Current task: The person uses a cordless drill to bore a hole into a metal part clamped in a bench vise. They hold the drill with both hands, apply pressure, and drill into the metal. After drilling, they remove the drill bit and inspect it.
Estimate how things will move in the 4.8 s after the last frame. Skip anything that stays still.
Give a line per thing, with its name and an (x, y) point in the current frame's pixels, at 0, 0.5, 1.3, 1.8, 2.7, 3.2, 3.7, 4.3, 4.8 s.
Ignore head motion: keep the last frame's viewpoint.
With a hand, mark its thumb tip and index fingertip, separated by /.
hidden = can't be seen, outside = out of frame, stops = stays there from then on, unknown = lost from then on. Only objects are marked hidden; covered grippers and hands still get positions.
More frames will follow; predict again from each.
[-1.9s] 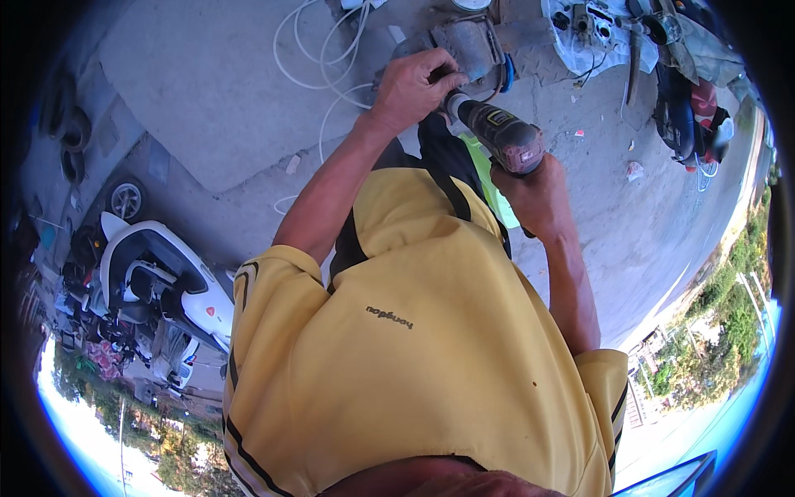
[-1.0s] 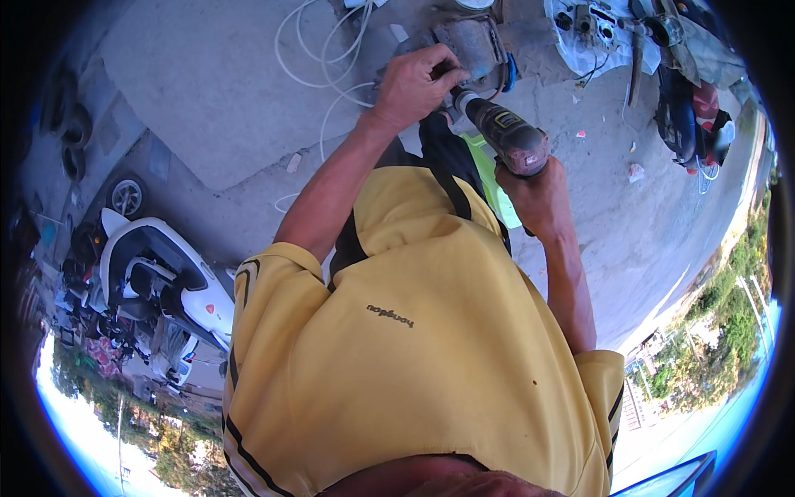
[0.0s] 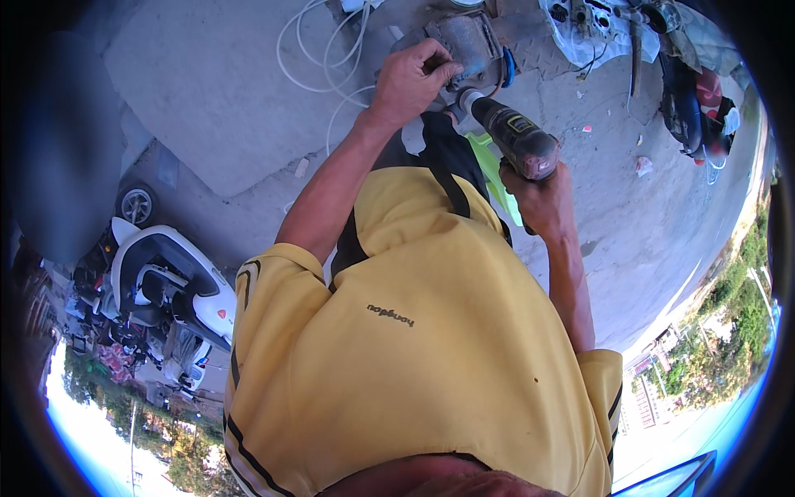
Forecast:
black cordless drill: (519, 138) (509, 130) (507, 128) (497, 127) (519, 135) (506, 130) (512, 133) (512, 126) (508, 121)

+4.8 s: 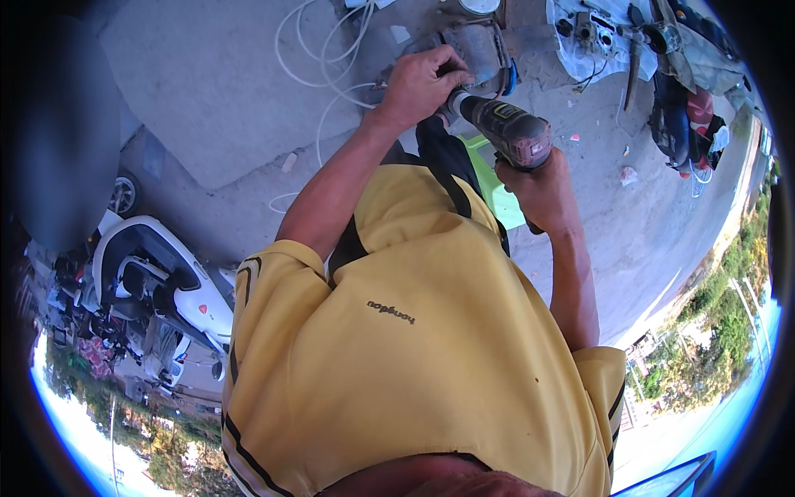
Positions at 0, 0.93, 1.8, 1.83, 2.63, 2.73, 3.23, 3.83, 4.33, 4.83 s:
black cordless drill: (511, 129) (528, 124) (513, 132) (512, 132) (513, 133) (510, 137) (501, 139) (507, 137) (511, 136) (501, 133)
right hand: (502, 166)/(508, 157) (519, 159)/(519, 152) (509, 168)/(513, 158) (509, 168)/(513, 157) (509, 166)/(517, 159) (509, 167)/(517, 160) (499, 172)/(505, 157) (502, 169)/(509, 157) (508, 170)/(516, 160) (501, 172)/(507, 157)

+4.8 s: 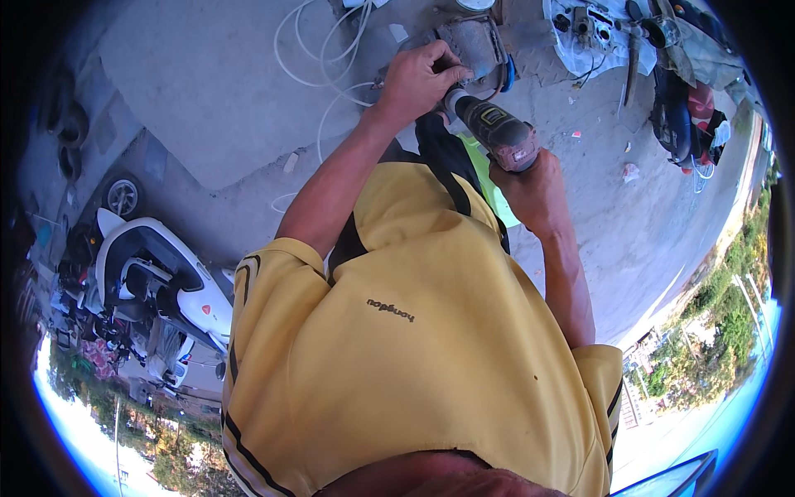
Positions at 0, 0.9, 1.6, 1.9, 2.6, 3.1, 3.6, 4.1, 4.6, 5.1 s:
black cordless drill: (499, 132) (503, 132) (505, 132) (507, 132) (513, 134) (513, 130) (532, 150) (519, 143) (504, 130) (502, 128)
right hand: (499, 170)/(505, 156) (503, 165)/(512, 158) (502, 166)/(511, 155) (504, 165)/(514, 160) (508, 165)/(515, 155) (507, 168)/(510, 153) (516, 181)/(517, 175) (508, 176)/(509, 166) (505, 165)/(510, 155) (507, 166)/(512, 153)

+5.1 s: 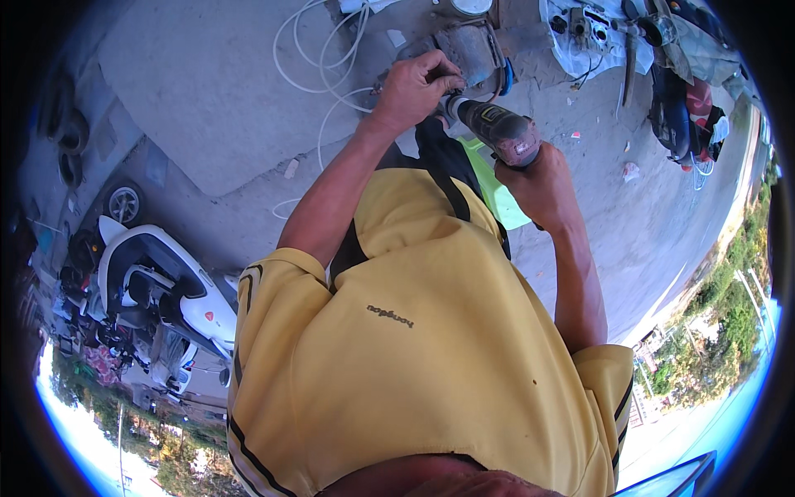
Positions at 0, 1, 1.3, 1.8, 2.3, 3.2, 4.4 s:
black cordless drill: (502, 130) (518, 129) (504, 131) (509, 128) (503, 129) (520, 135) (504, 132)

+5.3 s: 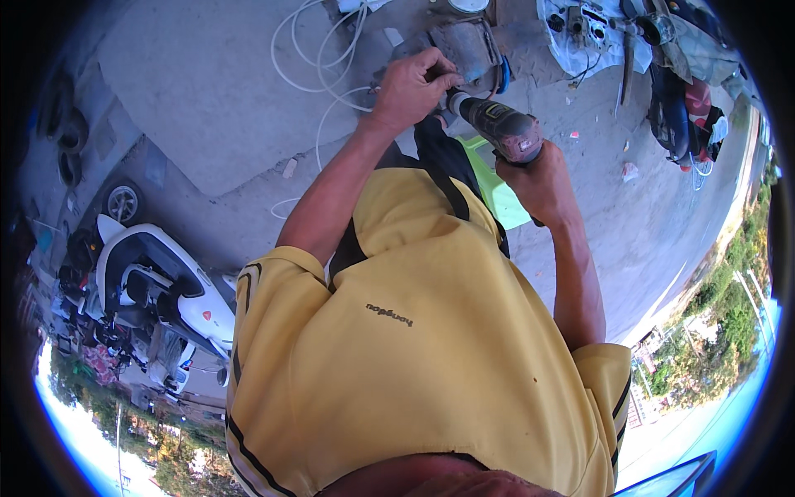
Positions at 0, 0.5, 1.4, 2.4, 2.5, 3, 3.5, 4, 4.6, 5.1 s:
black cordless drill: (504, 128) (500, 128) (528, 132) (500, 132) (499, 131) (489, 136) (489, 136) (503, 136) (572, 138) (618, 153)
small metal valve with thin stem: hidden hidden (451, 91) hidden hidden hidden hidden (454, 90) (524, 113) (580, 142)
left hand: (457, 78)/(450, 73) (459, 78)/(451, 73) (459, 78)/(450, 73) (461, 79)/(450, 74) (460, 80)/(449, 75) (461, 80)/(450, 75) (464, 80)/(451, 74) (460, 77)/(449, 71) (507, 92)/(498, 81) (571, 136)/(566, 123)
right hand: (502, 167)/(508, 149) (501, 168)/(506, 150) (521, 165)/(528, 162) (500, 168)/(505, 144) (497, 166)/(503, 143) (487, 166)/(492, 139) (487, 165)/(495, 140) (501, 166)/(509, 145) (548, 148)/(545, 125) (592, 158)/(596, 132)

